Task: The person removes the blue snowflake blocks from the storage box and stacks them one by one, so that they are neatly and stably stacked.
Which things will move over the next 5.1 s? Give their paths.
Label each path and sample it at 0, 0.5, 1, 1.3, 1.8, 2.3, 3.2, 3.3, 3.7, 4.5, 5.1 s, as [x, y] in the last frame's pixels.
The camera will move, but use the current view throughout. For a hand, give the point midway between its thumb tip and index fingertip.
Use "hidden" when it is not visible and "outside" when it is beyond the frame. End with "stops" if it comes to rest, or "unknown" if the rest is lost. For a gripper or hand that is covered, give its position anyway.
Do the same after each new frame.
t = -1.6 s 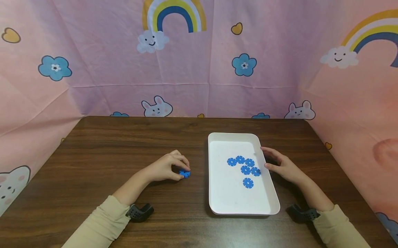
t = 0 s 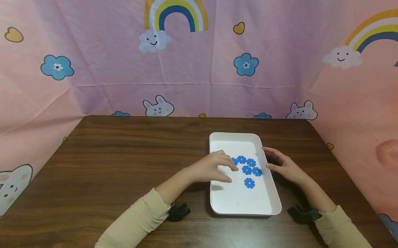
blue snowflake block: [249, 183] [249, 183] [249, 183] [249, 184] [247, 186] [247, 182] [222, 174] [219, 173] [203, 172] [188, 170] [186, 170]
left hand: [228, 177] [240, 182] [244, 186] [245, 186] [243, 188] [244, 184] [218, 177] [215, 177] [199, 174] [184, 172] [182, 172]

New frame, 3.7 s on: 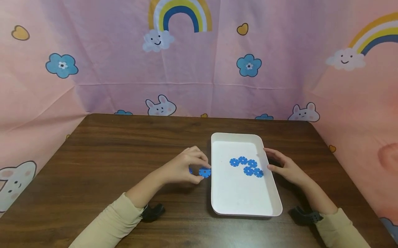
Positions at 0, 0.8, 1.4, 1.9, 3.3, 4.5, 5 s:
blue snowflake block: [205, 172] [190, 170] stops
left hand: [200, 174] [186, 171] [183, 171] [183, 172] [208, 164] [232, 164] [231, 165]

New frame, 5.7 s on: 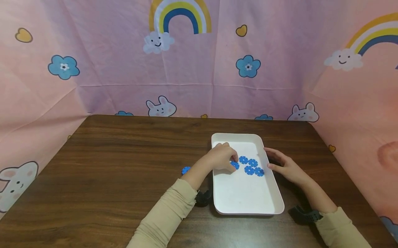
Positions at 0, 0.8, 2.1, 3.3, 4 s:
blue snowflake block: [234, 165] [238, 161] [204, 164] [188, 170] [187, 171]
left hand: [230, 167] [232, 164] [200, 165] [184, 172] [183, 173]

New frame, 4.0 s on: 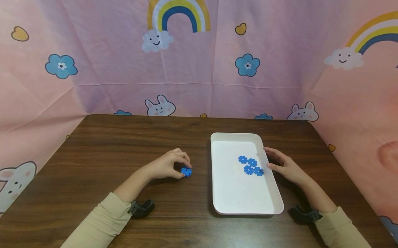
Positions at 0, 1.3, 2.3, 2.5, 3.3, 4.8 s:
blue snowflake block: [243, 159] [243, 159] [243, 159] [243, 159] [242, 161] [234, 155]
left hand: [182, 173] [207, 161] [235, 157] [235, 157] [238, 162] [230, 157]

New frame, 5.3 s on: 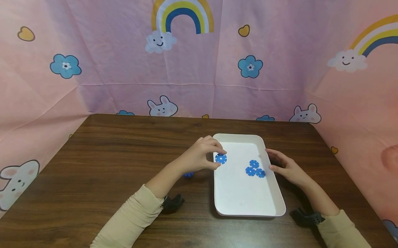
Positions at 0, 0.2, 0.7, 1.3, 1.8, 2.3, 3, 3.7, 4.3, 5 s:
blue snowflake block: [221, 158] [214, 160] [200, 164] [189, 168] stops
left hand: [216, 160] [210, 162] [196, 165] [186, 170] [184, 171] [184, 172] [185, 171] [210, 169] [233, 172] [245, 173]

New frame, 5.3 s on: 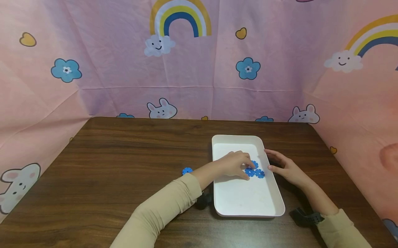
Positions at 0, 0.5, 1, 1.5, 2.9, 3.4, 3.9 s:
blue snowflake block: [249, 172] [248, 174] [247, 173] [246, 170] [217, 169] [203, 168] [191, 169]
left hand: [246, 174] [245, 176] [244, 176] [243, 172] [213, 172] [200, 171] [188, 171]

